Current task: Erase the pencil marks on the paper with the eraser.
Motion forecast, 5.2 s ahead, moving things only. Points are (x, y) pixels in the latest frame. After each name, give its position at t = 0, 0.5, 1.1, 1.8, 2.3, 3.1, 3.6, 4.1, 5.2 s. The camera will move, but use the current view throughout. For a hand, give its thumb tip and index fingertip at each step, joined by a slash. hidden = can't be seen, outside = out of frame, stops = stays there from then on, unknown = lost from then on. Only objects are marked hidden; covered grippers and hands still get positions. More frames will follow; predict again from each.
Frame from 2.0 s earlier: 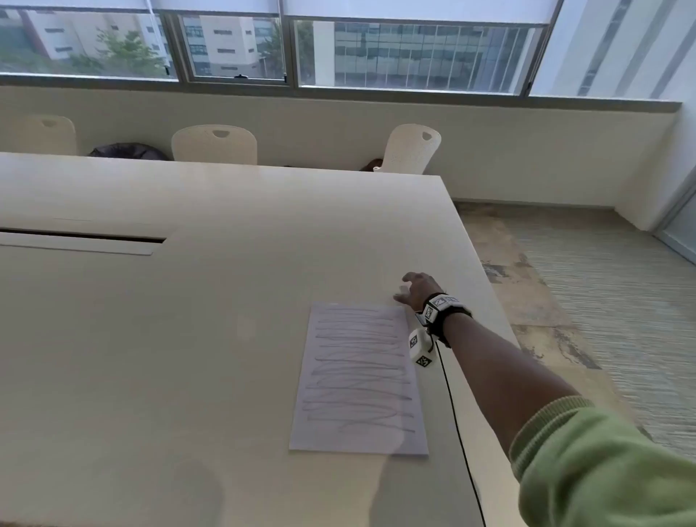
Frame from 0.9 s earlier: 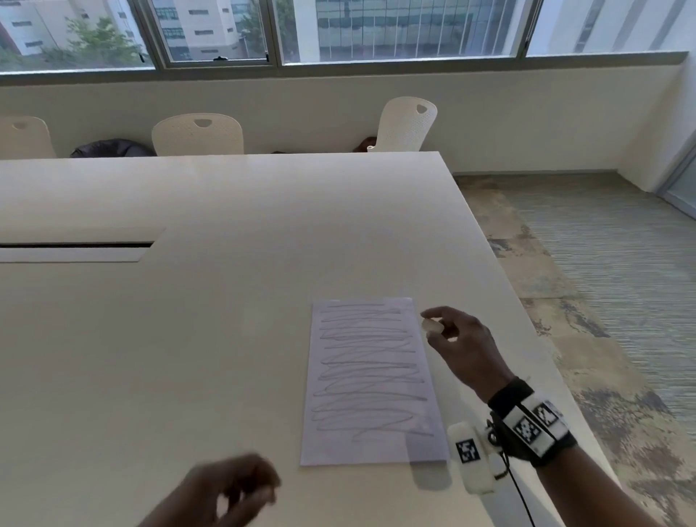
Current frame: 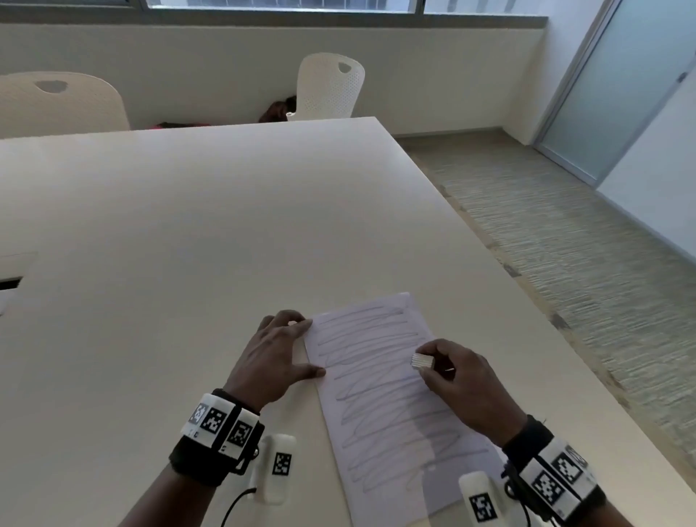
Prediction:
small white eraser: (422, 361) (327, 315) (319, 321) (327, 317) (343, 307) (374, 302) (386, 301) (395, 301) (324, 325)
right hand: (422, 371)/(419, 360) (323, 319)/(334, 313) (318, 323)/(329, 320) (323, 322)/(335, 319) (332, 318)/(345, 315) (367, 306)/(381, 311) (379, 305)/(393, 311) (387, 304)/(401, 311) (319, 331)/(331, 333)

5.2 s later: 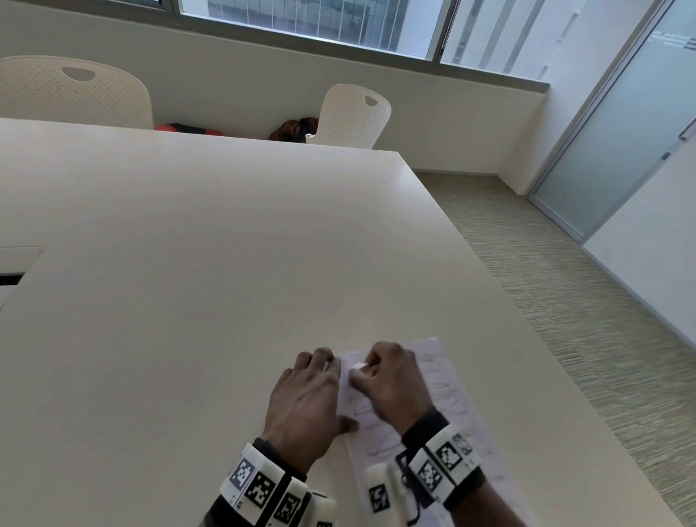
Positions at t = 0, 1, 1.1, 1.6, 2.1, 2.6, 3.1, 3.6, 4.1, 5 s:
small white eraser: (358, 367) (391, 362) (383, 364) (396, 356) (430, 345) (421, 358) (429, 357) (444, 354) (406, 370) (403, 363)
right hand: (352, 373)/(366, 377) (386, 367)/(403, 374) (385, 366)/(402, 374) (394, 361)/(409, 368) (427, 347)/(442, 354) (417, 361)/(431, 364) (425, 362)/(439, 367) (436, 357)/(450, 363) (407, 371)/(423, 373) (397, 369)/(413, 370)

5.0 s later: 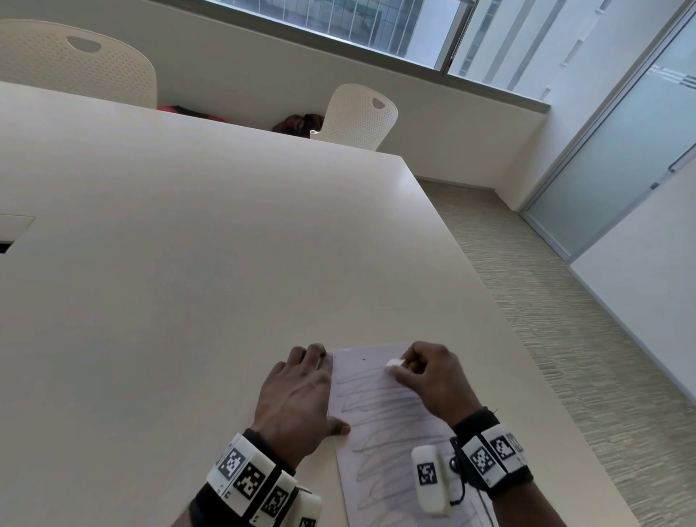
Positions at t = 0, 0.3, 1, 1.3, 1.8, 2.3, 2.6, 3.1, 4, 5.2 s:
small white eraser: (394, 364) (401, 360) (388, 360) (385, 363) (369, 370) (361, 370) (357, 367) (344, 358) (343, 380) (351, 359)
right hand: (388, 369)/(403, 371) (394, 367)/(408, 369) (382, 367)/(397, 369) (375, 373)/(389, 374) (368, 374)/(379, 376) (353, 377)/(365, 381) (351, 374)/(362, 376) (339, 368)/(348, 369) (342, 386)/(355, 391) (358, 360)/(352, 368)

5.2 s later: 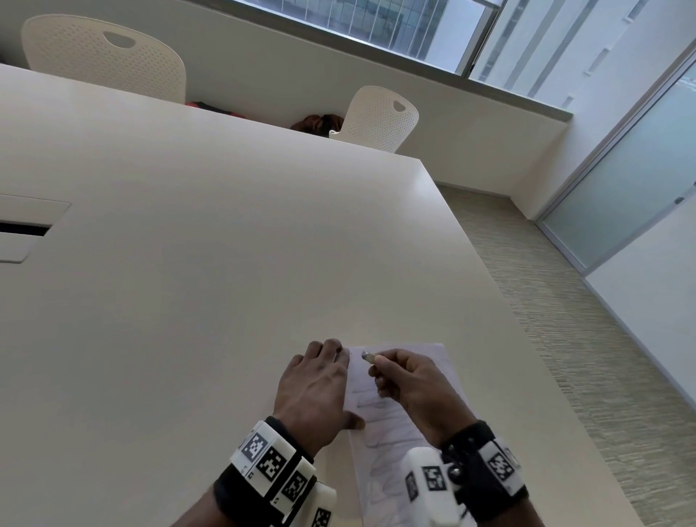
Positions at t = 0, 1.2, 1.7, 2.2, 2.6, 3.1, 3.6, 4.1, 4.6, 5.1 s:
small white eraser: (369, 356) (391, 359) (393, 363) (368, 377) (363, 383) (361, 389) (362, 387) (357, 385) (374, 386) (402, 386)
right hand: (376, 358)/(368, 365) (398, 360)/(389, 353) (392, 372)/(397, 360) (364, 381)/(375, 377) (365, 381)/(369, 384) (360, 395)/(362, 396) (362, 389)/(363, 386) (359, 389)/(361, 391) (374, 390)/(376, 388) (394, 389)/(397, 392)

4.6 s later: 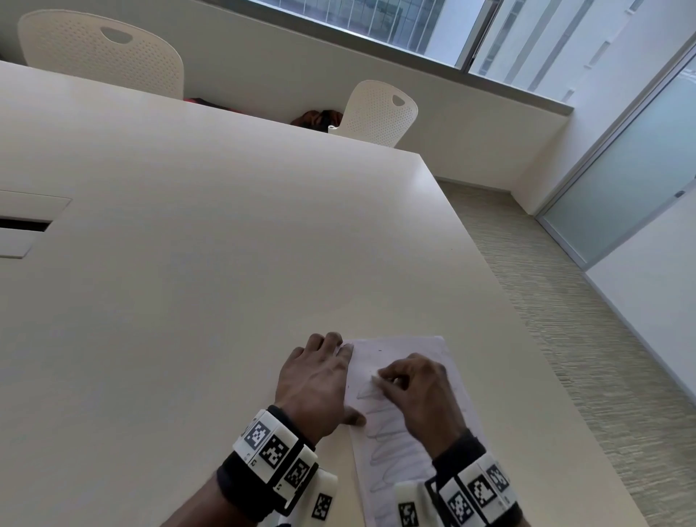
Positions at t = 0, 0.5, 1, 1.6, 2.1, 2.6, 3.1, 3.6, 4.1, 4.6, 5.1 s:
small white eraser: (374, 377) (401, 377) (392, 381) (392, 373) (408, 350) (414, 365) (409, 369) (427, 359) (441, 365) (418, 369) (448, 362)
right hand: (374, 381)/(376, 379) (394, 380)/(397, 383) (391, 386)/(394, 389) (393, 376)/(396, 375) (404, 356)/(407, 358) (412, 369)/(421, 374) (411, 371)/(417, 374) (426, 360)/(430, 364) (436, 371)/(440, 373) (420, 373)/(425, 375) (441, 366)/(445, 372)

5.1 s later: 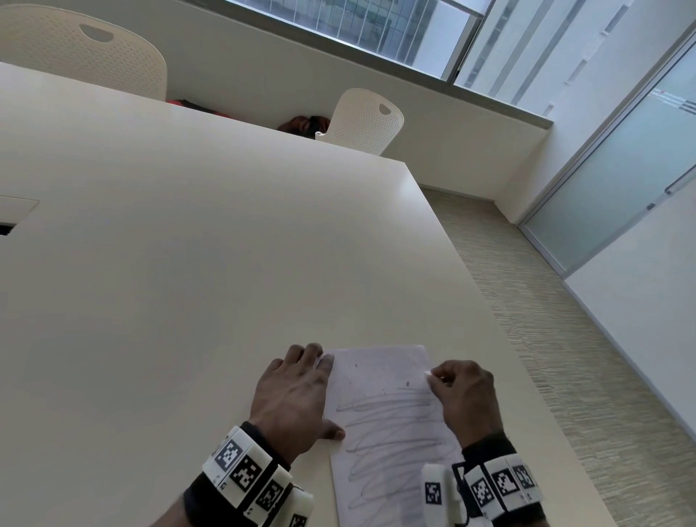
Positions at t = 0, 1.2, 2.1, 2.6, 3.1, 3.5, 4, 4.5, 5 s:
small white eraser: (428, 374) (382, 372) (340, 419) (364, 399) (342, 414) (365, 402) (388, 390) (352, 418) (384, 401)
left hand: (352, 421)/(336, 341) (350, 424)/(343, 346) (348, 439)/(338, 358) stops
right hand: (421, 378)/(426, 384) (376, 377)/(383, 373) (336, 420)/(337, 421) (357, 403)/(362, 407) (342, 418)/(345, 421) (363, 403)/(367, 405) (381, 398)/(388, 404) (351, 425)/(359, 432) (383, 403)/(387, 405)

